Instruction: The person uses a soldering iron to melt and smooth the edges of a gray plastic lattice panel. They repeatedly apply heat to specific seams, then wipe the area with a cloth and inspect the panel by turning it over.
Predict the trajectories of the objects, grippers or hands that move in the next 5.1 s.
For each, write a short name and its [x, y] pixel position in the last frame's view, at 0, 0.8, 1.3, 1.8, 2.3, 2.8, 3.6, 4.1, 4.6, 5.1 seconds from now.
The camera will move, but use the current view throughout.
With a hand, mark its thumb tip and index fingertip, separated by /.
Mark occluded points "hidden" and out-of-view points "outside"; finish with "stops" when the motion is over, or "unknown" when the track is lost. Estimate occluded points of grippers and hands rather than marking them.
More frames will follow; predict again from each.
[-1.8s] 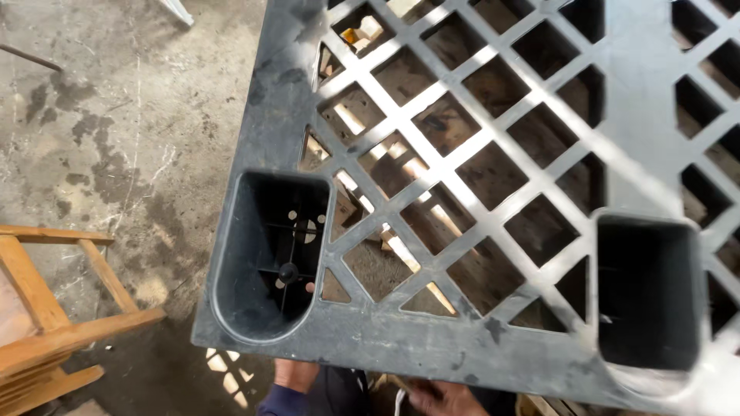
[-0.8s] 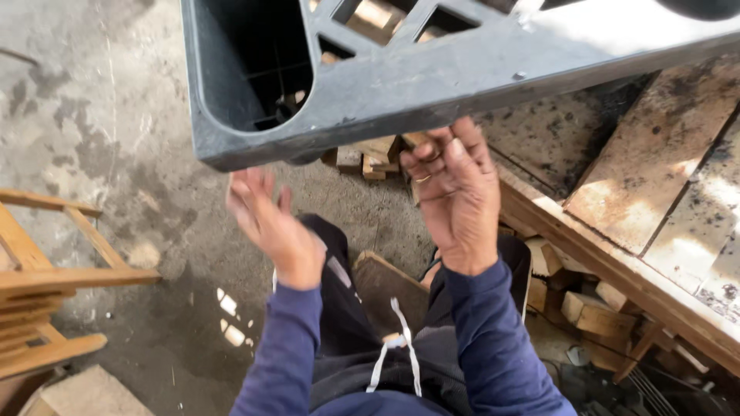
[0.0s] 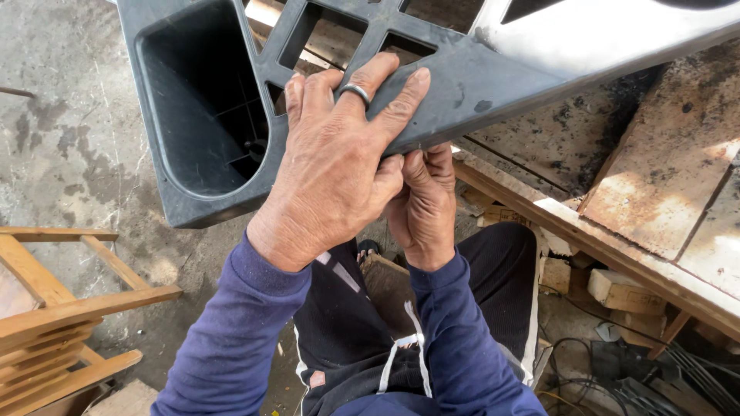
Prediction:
gray plastic lattice pallet: [405, 58] [418, 85] [421, 84] [434, 89] [467, 92] outside hidden hidden hidden hidden
left hand: [397, 161]/[420, 75] [421, 150]/[409, 43] [426, 155]/[414, 52] [437, 167]/[432, 59] [447, 161]/[454, 53] unknown
right hand: [414, 150]/[416, 128] [429, 150]/[409, 138] [429, 154]/[412, 139] [437, 161]/[423, 151] [464, 162]/[452, 161] [540, 293]/[538, 280] outside outside outside outside

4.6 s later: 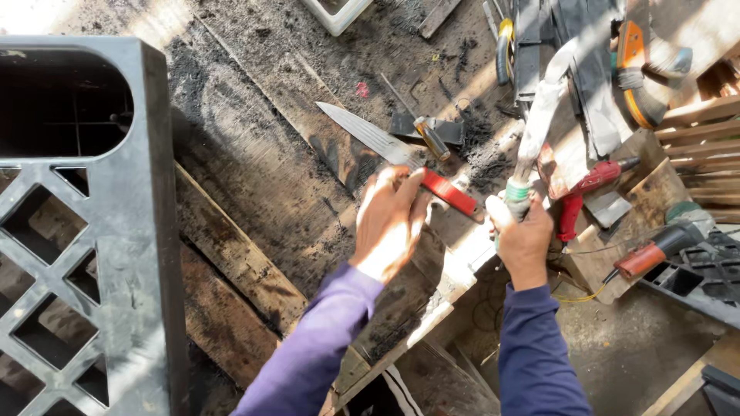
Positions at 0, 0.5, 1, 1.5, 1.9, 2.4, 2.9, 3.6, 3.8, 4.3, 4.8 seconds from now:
green-handled soldering iron: [528, 156] [509, 184] [468, 157] [462, 100] [452, 119] [442, 122] [394, 189] [269, 372] [316, 390] [363, 410] [356, 397]
crumpled gray cloth: hidden outside outside outside outside [330, 6] [296, 316] outside outside [263, 412] outside
left hand: [424, 199]/[419, 174] [413, 134]/[401, 148] outside outside outside [350, 3]/outside [302, 321]/[300, 293] outside outside [275, 403]/[258, 402] outside
right hand: [492, 198]/[505, 193] [467, 237]/[471, 230] [432, 222]/[434, 213] [413, 156]/[417, 151] [402, 176]/[406, 166] [398, 180]/[405, 172] [384, 220]/[389, 221] [294, 407]/[296, 383] [331, 394]/[328, 373] outside/[361, 407] outside/[372, 403]

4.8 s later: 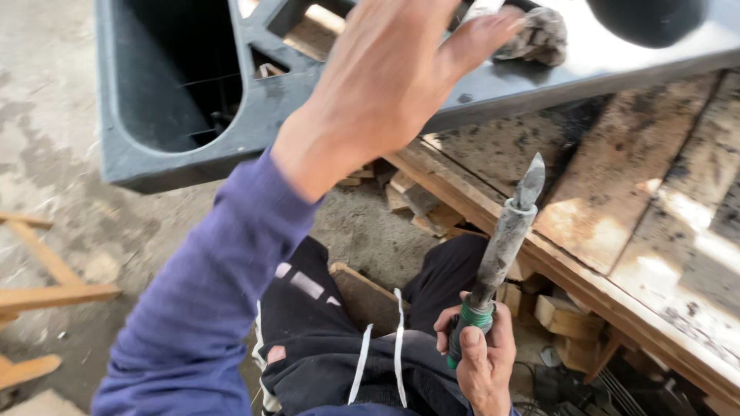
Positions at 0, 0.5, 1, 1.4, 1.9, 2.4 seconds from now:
gray plastic lattice pallet: [347, 64] [378, 100] [386, 105] [382, 106] [376, 114] [371, 119]
green-handled soldering iron: [494, 266] [459, 269] [429, 255] [431, 249] [430, 248] [436, 234]
left hand: [502, 43]/outside [391, 169]/[376, 53] [396, 175]/[380, 70] [393, 173]/[380, 71] [393, 179]/[372, 78] [392, 183]/[367, 78]
right hand: [469, 330]/[465, 299] [452, 328]/[441, 314] [430, 307]/[424, 300] [431, 305]/[424, 301] [438, 298]/[423, 292] [454, 281]/[429, 277]

